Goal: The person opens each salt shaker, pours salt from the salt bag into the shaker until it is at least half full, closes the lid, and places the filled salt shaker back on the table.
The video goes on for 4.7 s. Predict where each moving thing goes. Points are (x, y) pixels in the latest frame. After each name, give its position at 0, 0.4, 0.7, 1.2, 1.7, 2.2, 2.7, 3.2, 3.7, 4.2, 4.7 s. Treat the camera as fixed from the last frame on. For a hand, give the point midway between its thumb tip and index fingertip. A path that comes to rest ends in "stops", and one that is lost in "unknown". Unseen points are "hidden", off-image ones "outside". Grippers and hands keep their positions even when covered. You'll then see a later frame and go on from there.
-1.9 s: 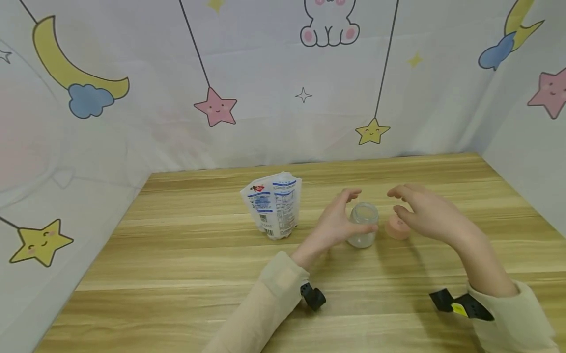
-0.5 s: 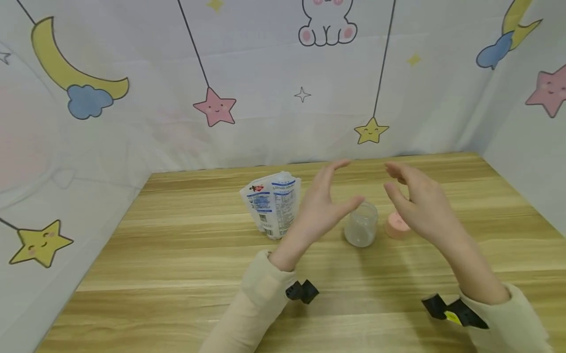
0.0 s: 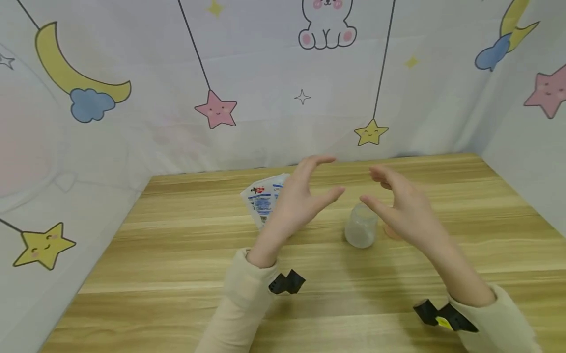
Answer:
left hand: (333, 173) (314, 168) (297, 166) (280, 170) (263, 180) (257, 188) (259, 195) (260, 197) (263, 207) (271, 212) (275, 220)
right hand: (359, 183) (337, 188) (324, 195) (307, 205) (299, 206) unknown

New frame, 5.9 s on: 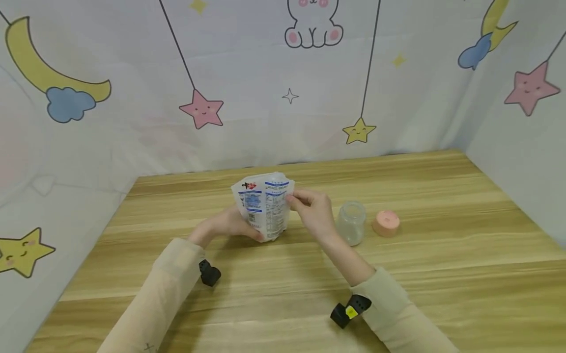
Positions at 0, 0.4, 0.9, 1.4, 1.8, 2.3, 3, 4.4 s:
white and blue salt bag: (264, 206) (266, 203) (269, 200) (271, 200) (277, 199) (279, 197) (285, 195) (297, 187)
left hand: (264, 220) (259, 220) (253, 221) (251, 222) (253, 218) (251, 213) (253, 207) (260, 193)
right hand: (281, 196) (283, 195) (288, 195) (289, 200) (294, 204) (296, 204) (299, 204) (309, 201)

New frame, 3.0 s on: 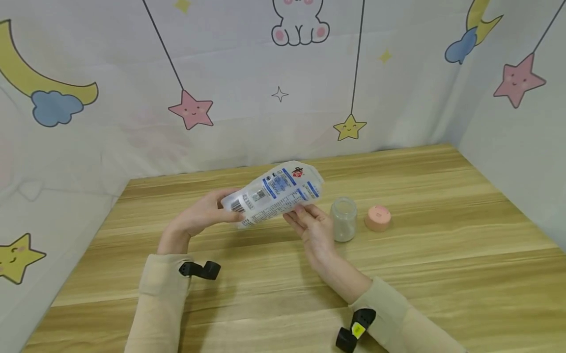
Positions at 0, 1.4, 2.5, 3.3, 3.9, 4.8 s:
white and blue salt bag: (275, 193) (287, 185) (296, 184) (303, 183) (306, 182) (308, 184)
left hand: (244, 207) (251, 192) (259, 188) (263, 180) (266, 177) (271, 176)
right hand: (290, 202) (300, 199) (303, 200) (306, 200) stops

